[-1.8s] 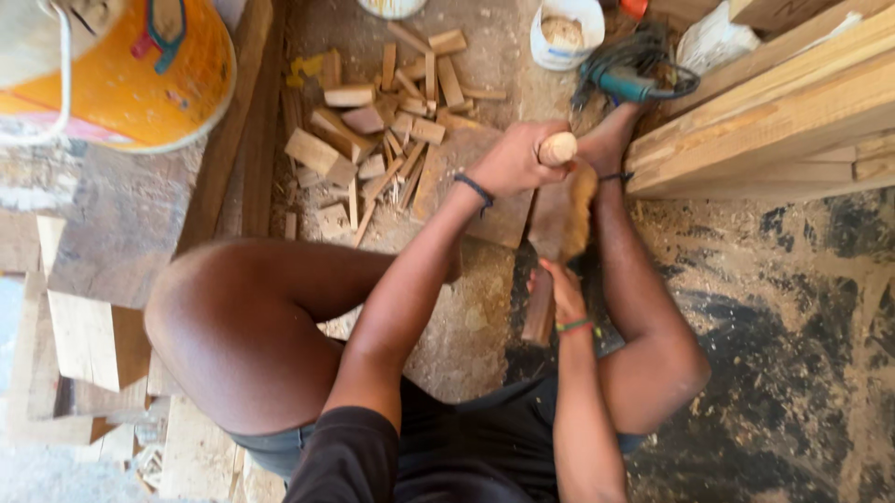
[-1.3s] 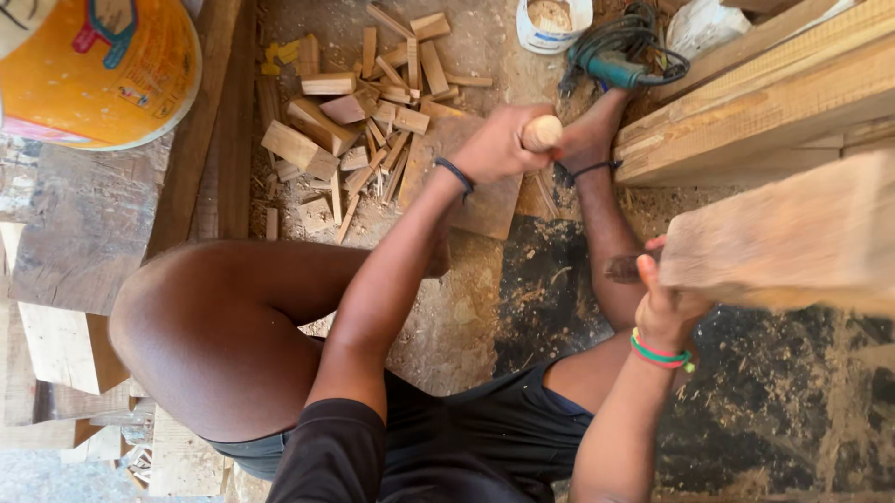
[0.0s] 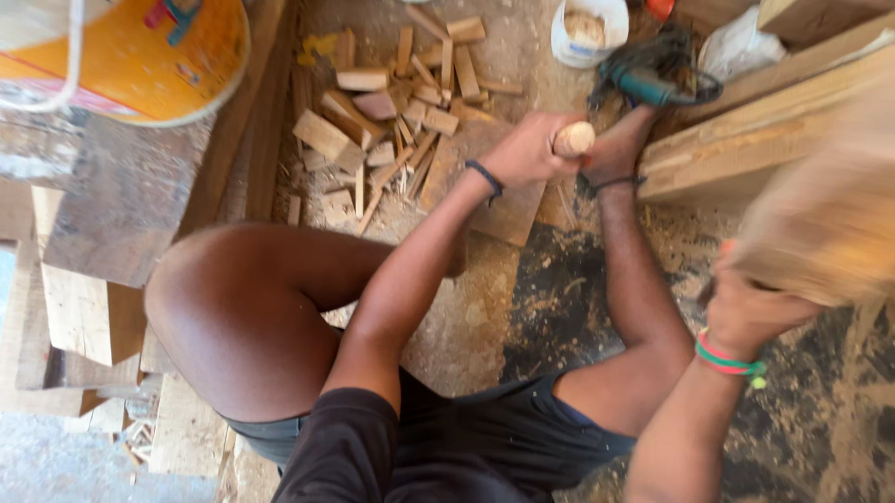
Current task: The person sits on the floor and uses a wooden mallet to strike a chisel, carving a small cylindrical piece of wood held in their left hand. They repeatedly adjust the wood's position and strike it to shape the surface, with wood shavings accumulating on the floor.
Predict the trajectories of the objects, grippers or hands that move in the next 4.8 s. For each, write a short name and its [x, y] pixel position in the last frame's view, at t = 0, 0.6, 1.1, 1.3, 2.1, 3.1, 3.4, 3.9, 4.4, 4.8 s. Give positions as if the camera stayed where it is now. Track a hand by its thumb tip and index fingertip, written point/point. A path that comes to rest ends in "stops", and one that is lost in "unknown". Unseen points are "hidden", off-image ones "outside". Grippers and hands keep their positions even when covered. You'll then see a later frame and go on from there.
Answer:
wooden mallet: [818, 224] [737, 147] [722, 149] [810, 196] [726, 154] [717, 125] [639, 137] [817, 208] [643, 138] [832, 214]
chisel with round wooden handle: [572, 140] [567, 131] [568, 130] [567, 138] [550, 141] [559, 131] [548, 133] [552, 128] [559, 137] [549, 134]
left hand: [588, 164]/[576, 142] [581, 156]/[570, 133] [583, 155]/[570, 135] [582, 160]/[567, 139] [568, 165]/[556, 146] [571, 157]/[559, 139] [560, 157]/[568, 137] [568, 156]/[553, 139] [569, 165]/[572, 136] [564, 159]/[550, 141]
right hand: [736, 238]/[837, 240] [683, 215]/[728, 199] [667, 243]/[722, 219] [721, 228]/[788, 210] [687, 227]/[753, 199] [680, 196]/[751, 164] [638, 213]/[704, 193] [821, 176]/[840, 171] [643, 226]/[707, 196] [777, 198]/[880, 201]

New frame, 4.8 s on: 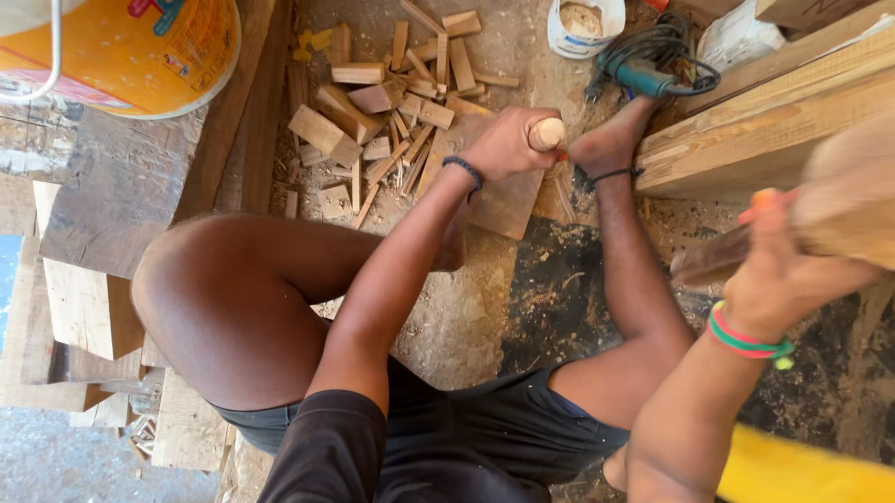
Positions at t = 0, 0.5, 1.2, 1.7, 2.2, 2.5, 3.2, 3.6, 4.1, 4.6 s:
wooden mallet: [832, 210] [616, 152] [761, 155] [633, 167] [763, 165] [600, 151] [586, 134] [602, 138] [579, 116] [662, 144]
chisel with round wooden handle: [545, 134] [541, 135] [535, 135] [528, 137] [535, 133] [526, 145] [531, 145] [533, 145] [522, 141] [520, 142]
left hand: [562, 159]/[547, 141] [554, 166]/[558, 134] [547, 160]/[540, 144] [544, 162]/[538, 141] [546, 156]/[538, 140] [543, 169]/[552, 137] [537, 163]/[538, 158] [544, 167]/[551, 150] [534, 164]/[530, 153] [538, 163]/[525, 152]
right hand: [773, 193]/[882, 195] [632, 228]/[690, 191] [652, 192]/[710, 176] [597, 238]/[647, 209] [693, 182]/[725, 173] [607, 229]/[655, 202] [598, 206]/[652, 182] [608, 215]/[658, 185] [599, 198]/[653, 163] [628, 206]/[681, 189]

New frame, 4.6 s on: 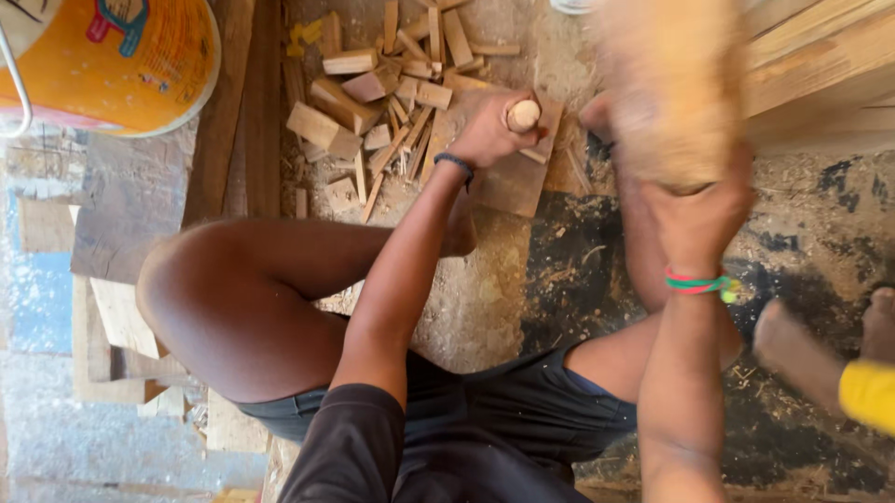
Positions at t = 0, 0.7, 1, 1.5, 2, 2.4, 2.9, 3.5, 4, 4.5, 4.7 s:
wooden mallet: [675, 98] [567, 117] [650, 84] [582, 107] [566, 103] [585, 88] [572, 103] [559, 123] [552, 119] [594, 140] [585, 159]
chisel with round wooden handle: [523, 115] [520, 117] [519, 118] [516, 116] [513, 114] [510, 113] [502, 131] hidden hidden [535, 102] [536, 106]
left hand: [544, 134]/[529, 125] [522, 142]/[525, 134] [544, 134]/[526, 126] [522, 137]/[524, 122] [526, 144]/[531, 131] [525, 134]/[522, 124] [520, 149]/[520, 117] [505, 151]/[514, 148] [518, 141]/[517, 121] [556, 121]/[544, 111] [554, 124]/[540, 112]
right hand: [643, 171]/[701, 147] [598, 192]/[645, 149] [635, 160]/[710, 127] [607, 173]/[658, 135] [592, 180]/[639, 145] [601, 171]/[658, 135] [598, 167]/[646, 128] [595, 178]/[637, 133] [589, 174]/[632, 130] [573, 200]/[605, 188] [569, 210]/[602, 205]

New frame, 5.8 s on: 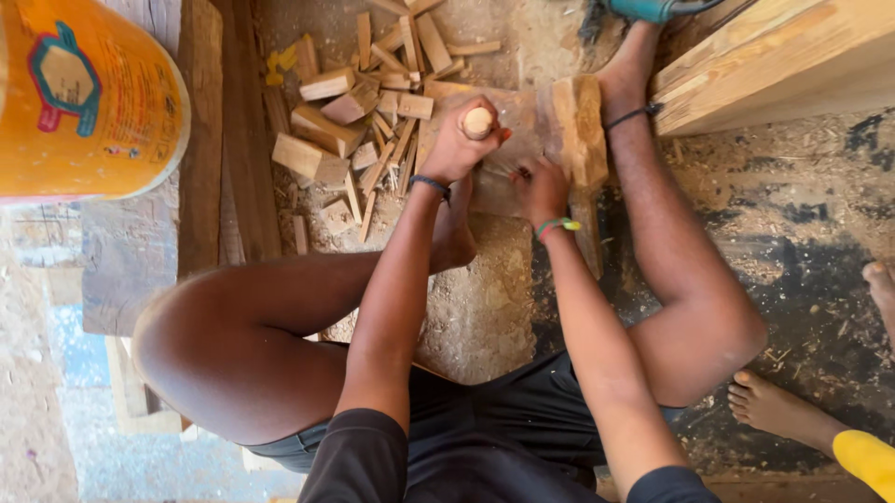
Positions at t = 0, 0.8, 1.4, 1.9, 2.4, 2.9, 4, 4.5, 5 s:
chisel with round wooden handle: [477, 123] [471, 127] [474, 127] [477, 125] [478, 123] [468, 120] [440, 115] [452, 94] [423, 129]
thin split wood strips: [501, 172] [605, 206] [585, 213] [568, 211] [608, 196] [679, 287] hidden hidden hidden
small flat wood piece: hidden hidden hidden hidden hidden hidden hidden [494, 206] [472, 179]
left hand: [504, 135]/[491, 128] [504, 140]/[490, 137] [505, 141]/[492, 136] [507, 138]/[494, 134] [509, 136]/[494, 132] [494, 135]/[486, 130] [475, 130]/[461, 126] [489, 97]/[484, 95] [477, 111]/[450, 110]
right hand: [514, 172]/[520, 164] [607, 206]/[612, 185] [589, 206]/[585, 197] [563, 208]/[566, 200] [598, 211]/[595, 191] [692, 286]/[690, 248] [787, 314]/[781, 311] [600, 193]/[601, 191] [472, 197]/[483, 180]

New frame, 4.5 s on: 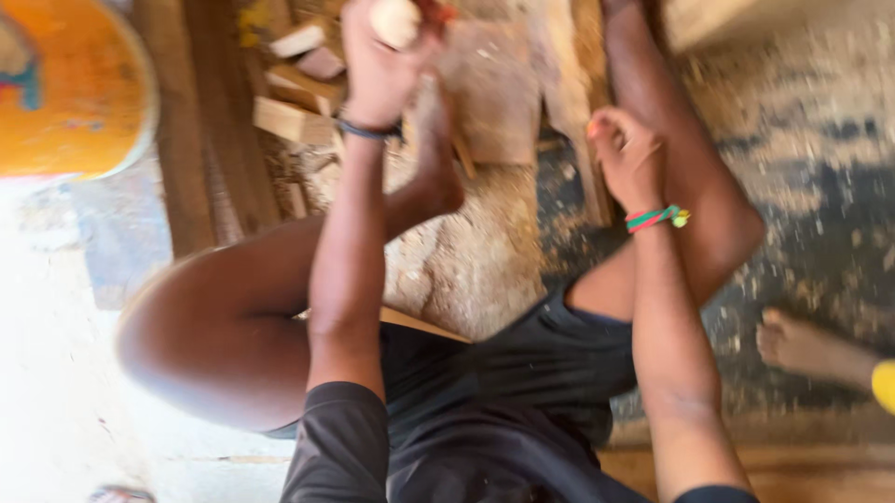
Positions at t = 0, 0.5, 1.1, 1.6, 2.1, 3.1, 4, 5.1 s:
chisel with round wooden handle: [394, 24] [353, 69] [392, 94] [449, 157] [453, 133] [413, 90] [453, 89] [453, 50]
small flat wood piece: [463, 151] [441, 123] [457, 116] [513, 193] hidden hidden hidden hidden
left hand: [438, 21]/[432, 19] [412, 38]/[379, 42] [444, 73]/[410, 73] [504, 146]/[464, 139] [491, 136]/[454, 109] [454, 86]/[414, 69] [486, 92]/[451, 66] [489, 53]/[460, 38]
right hand: [590, 120]/[593, 118] [456, 144]/[465, 123] [487, 110]/[480, 84] [542, 140]/[533, 130] [515, 152]/[515, 124] [508, 77]/[486, 79] [503, 76]/[487, 66] [584, 109]/[593, 108]

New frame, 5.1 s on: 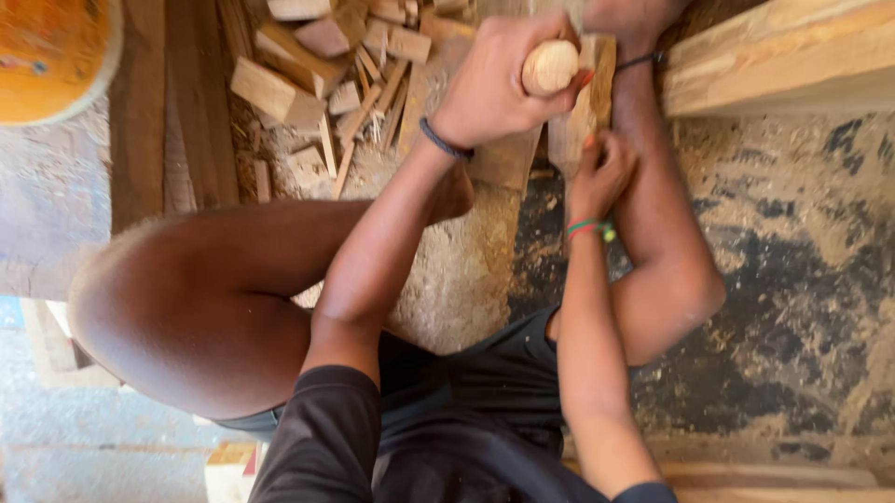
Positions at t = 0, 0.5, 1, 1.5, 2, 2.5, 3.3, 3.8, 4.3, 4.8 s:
wooden mallet: [582, 119] [581, 129] [579, 133] [584, 123] [579, 121] [608, 67] [794, 155] [820, 162] [690, 61] [550, 80]
chisel with round wooden handle: [550, 68] [545, 90] [559, 85] [517, 3] outside outside outside outside [516, 12] [474, 97]
left hand: [584, 82]/[561, 59] [570, 116]/[556, 85] [564, 127]/[569, 97] [556, 21]/[532, 23] [552, 42]/[538, 25] [546, 24]/outside [566, 40]/[551, 12] [558, 40]/[546, 18] [546, 48]/[534, 25] [520, 59]/[528, 39]
right hand: [590, 142]/[596, 142] [563, 174]/[605, 165] [565, 178]/[588, 176] [554, 178]/[573, 181] [559, 179]/[576, 178] [574, 144]/[580, 149] [723, 168]/[817, 148] [781, 124]/[850, 88] [705, 146]/[790, 103] [656, 138]/[722, 102]

